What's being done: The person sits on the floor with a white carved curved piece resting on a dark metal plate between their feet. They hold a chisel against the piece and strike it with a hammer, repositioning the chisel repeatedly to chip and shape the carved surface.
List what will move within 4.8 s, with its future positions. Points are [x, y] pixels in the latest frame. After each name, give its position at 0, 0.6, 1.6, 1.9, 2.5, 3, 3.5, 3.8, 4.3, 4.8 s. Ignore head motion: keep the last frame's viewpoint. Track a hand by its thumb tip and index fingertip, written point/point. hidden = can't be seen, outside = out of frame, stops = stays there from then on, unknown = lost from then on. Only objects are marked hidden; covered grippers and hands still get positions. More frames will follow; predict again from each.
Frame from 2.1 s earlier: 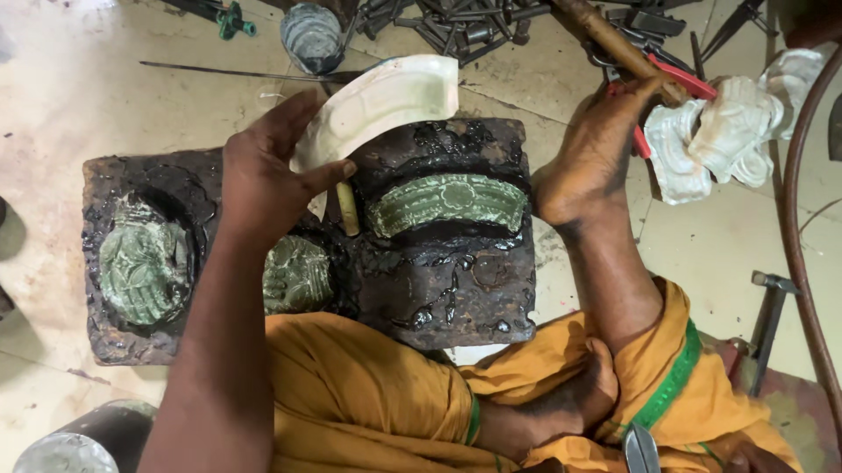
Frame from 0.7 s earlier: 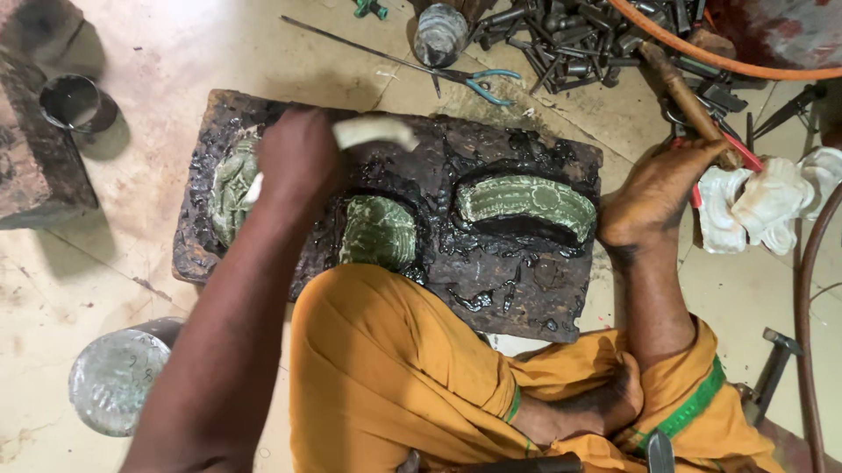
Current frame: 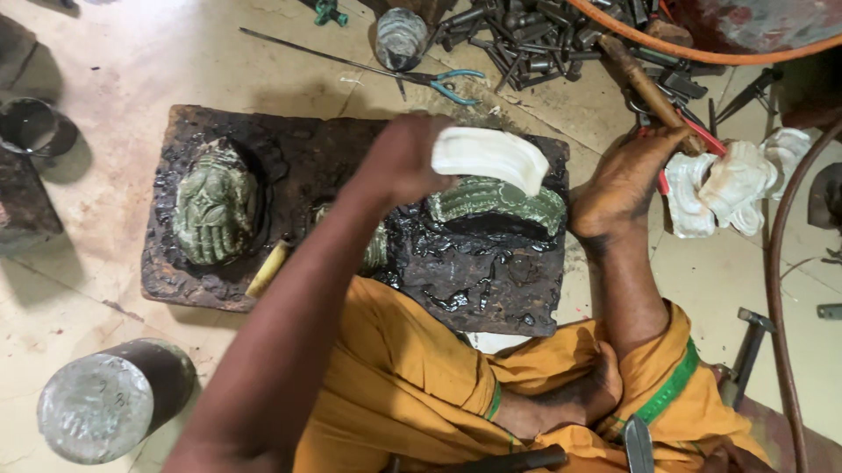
white curved embossed piece: [487, 155] [513, 199] [513, 130] [505, 126] [515, 197] [514, 197] [509, 195] [496, 196] [499, 197] [507, 197]
left hand: [444, 192]/[445, 140] [490, 232]/[494, 156] [475, 170]/[456, 128] [479, 166]/[455, 120] [497, 226]/[496, 165] [493, 221]/[493, 167] [475, 221]/[478, 156] [451, 199]/[458, 160] [456, 202]/[465, 164] [471, 226]/[485, 163]
right hand: [676, 138]/[653, 103] [673, 141]/[649, 105] [681, 139]/[656, 105] [682, 140]/[659, 106] [680, 139]/[659, 103] [683, 142]/[657, 107] [680, 143]/[659, 108] [679, 143]/[654, 105] [684, 147]/[661, 113] [709, 456]/[711, 458]

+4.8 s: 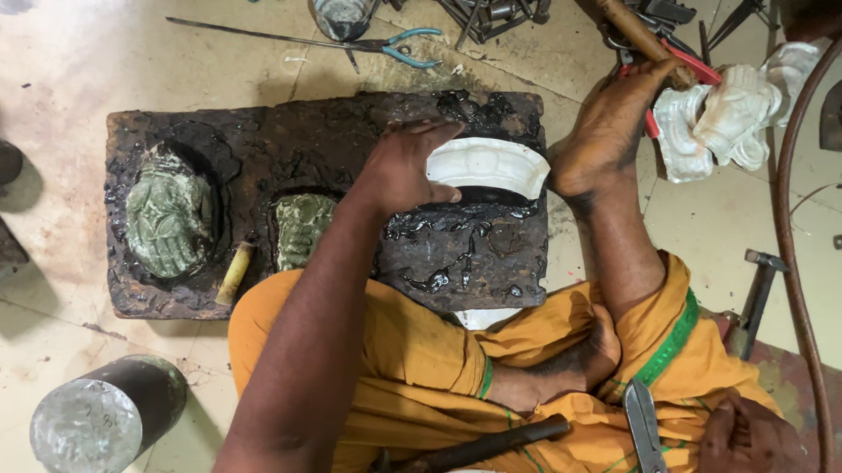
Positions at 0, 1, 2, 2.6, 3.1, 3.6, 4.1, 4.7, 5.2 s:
white curved embossed piece: [484, 164] [482, 118] [492, 164] [478, 158] stops
small hammer with dark wooden handle: [476, 448] [476, 448] [476, 448] [476, 448] [494, 452] [416, 404] outside [507, 426] [492, 449]
metal shears with red handles: [649, 448] [649, 448] [649, 448] [649, 448] outside outside [776, 431] stops
left hand: [451, 200]/[457, 130] [436, 159]/[415, 93] [469, 195]/[471, 139] [491, 260]/[492, 218] [454, 437]/[454, 431] [371, 400]/[363, 350] [475, 442]/[472, 436] [278, 394]/[264, 365] [423, 226]/[409, 167]
right hand: [726, 406]/[728, 408] [726, 409]/[732, 408] [715, 417]/[726, 415] [718, 400]/[723, 399] [610, 402]/[641, 367] [704, 67]/[666, 15] [704, 65]/[644, 21] [676, 54]/[635, 10] [641, 65]/[613, 17]

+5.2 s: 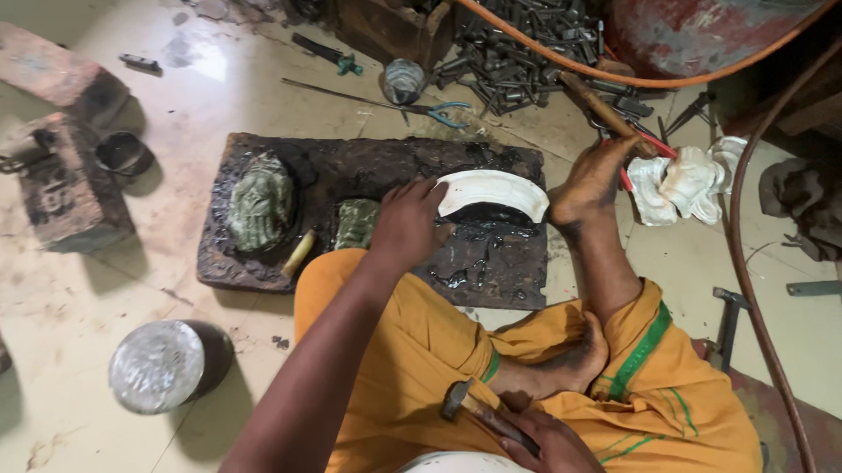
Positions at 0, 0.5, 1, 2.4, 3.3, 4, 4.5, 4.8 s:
small hammer with dark wooden handle: [495, 422] [496, 433] [494, 434] [492, 427] hidden [623, 323] [636, 378] [536, 336]
left hand: [446, 242]/[440, 195] [452, 221]/[457, 176] [436, 240]/[430, 174] [463, 213]/[480, 173] outside/[31, 467] [332, 243]/[332, 228] [518, 274]/[489, 201] [446, 216]/[422, 112]
right hand: [607, 136]/[589, 109] [513, 458]/[511, 417] [507, 461]/[506, 418] [501, 454]/[501, 411] [493, 363]/[497, 339] [609, 337]/[624, 325] [620, 360]/[634, 347] [534, 340]/[533, 314]

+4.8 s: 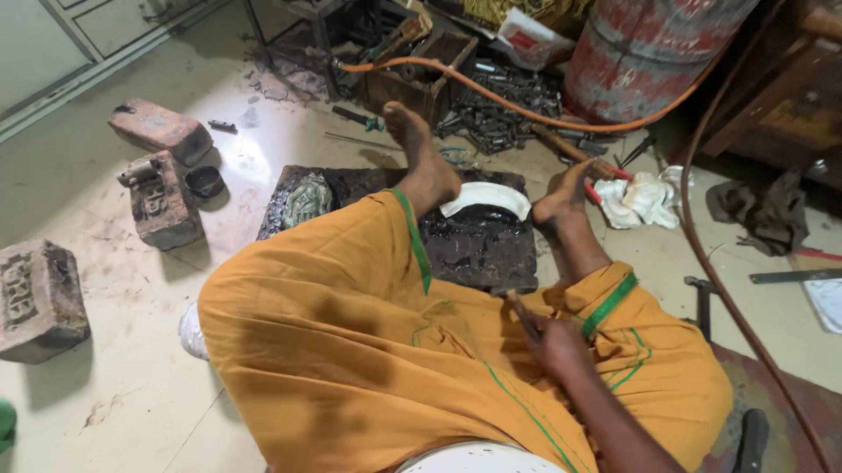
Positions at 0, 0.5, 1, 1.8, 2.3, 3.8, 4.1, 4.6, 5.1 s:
short yellowish chisel: hidden hidden hidden hidden [465, 170] [468, 184] [482, 190] [485, 192] [484, 200]
small hammer with dark wooden handle: [531, 326] [526, 322] [527, 323] [561, 335] [586, 282] [551, 206] [585, 164] [553, 202] [560, 201]
left hand: [447, 212]/[427, 137] [428, 199]/[410, 122] [412, 201]/[393, 130] [406, 215]/[383, 158] [481, 175]/[479, 170] [481, 196]/[472, 189] [483, 201]/[486, 196] [487, 205]/[487, 197] [487, 213]/[484, 202]
right hand: [531, 332]/[528, 312] [527, 330]/[521, 316] [534, 337]/[512, 303] [556, 349]/[560, 325] [587, 313]/[592, 304] [565, 229]/[566, 201] [586, 211]/[599, 182] [564, 248]/[568, 238] [556, 229]/[565, 207]

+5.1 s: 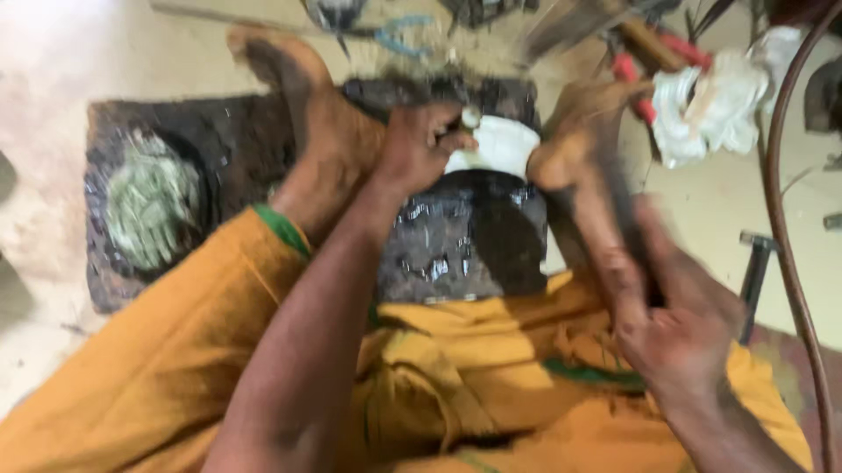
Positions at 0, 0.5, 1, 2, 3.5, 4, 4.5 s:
short yellowish chisel: [468, 126] [469, 137] [483, 159] [460, 108] [466, 106] [458, 122] [425, 55]
small hammer with dark wooden handle: [618, 184] [549, 207] [665, 262] [546, 144] [722, 126] [555, 181] [703, 191]
left hand: [473, 142]/[468, 122] [468, 162]/[465, 143] [480, 152]/[485, 133] [457, 115]/[470, 97] [463, 115]/[469, 93] [456, 140]/[453, 128] [457, 83]/[444, 89]
right hand: [601, 239]/[628, 199] [572, 284]/[587, 246] [603, 288]/[641, 271] [582, 222]/[585, 160] [688, 174]/[685, 167] [588, 233]/[604, 176] [660, 257]/[710, 210]

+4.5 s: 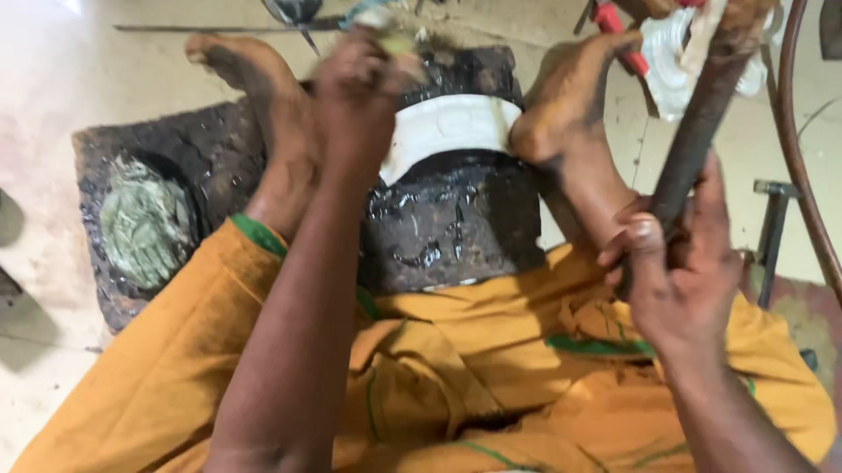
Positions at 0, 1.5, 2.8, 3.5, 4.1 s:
short yellowish chisel: [387, 35] [491, 95] [486, 130] [447, 84] [473, 139]
small hammer with dark wooden handle: [691, 138] hidden [603, 210] [657, 189] [599, 214]
left hand: [424, 60]/[412, 68] [483, 109]/[487, 89] [480, 145]/[488, 127] [468, 106]/[468, 87] [463, 137]/[482, 130]
right hand: [651, 214]/[702, 158] [643, 236]/[667, 193] [602, 264]/[616, 246] [606, 241]/[618, 216] [584, 265]/[592, 238]

